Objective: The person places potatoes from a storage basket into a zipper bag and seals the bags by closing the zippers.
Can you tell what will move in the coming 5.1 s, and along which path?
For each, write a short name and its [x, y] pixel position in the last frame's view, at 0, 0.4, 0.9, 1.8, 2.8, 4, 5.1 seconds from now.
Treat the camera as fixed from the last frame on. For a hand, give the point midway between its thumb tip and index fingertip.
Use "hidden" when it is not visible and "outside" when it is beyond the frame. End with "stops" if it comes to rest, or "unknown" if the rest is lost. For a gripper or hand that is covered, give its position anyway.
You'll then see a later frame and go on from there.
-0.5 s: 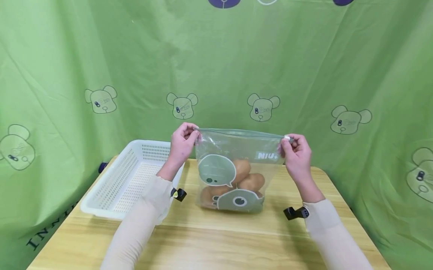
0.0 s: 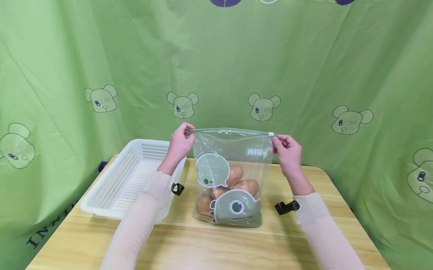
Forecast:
left hand: [206, 132] [216, 135] [242, 135] [271, 137] [266, 141] [224, 140] [214, 134]

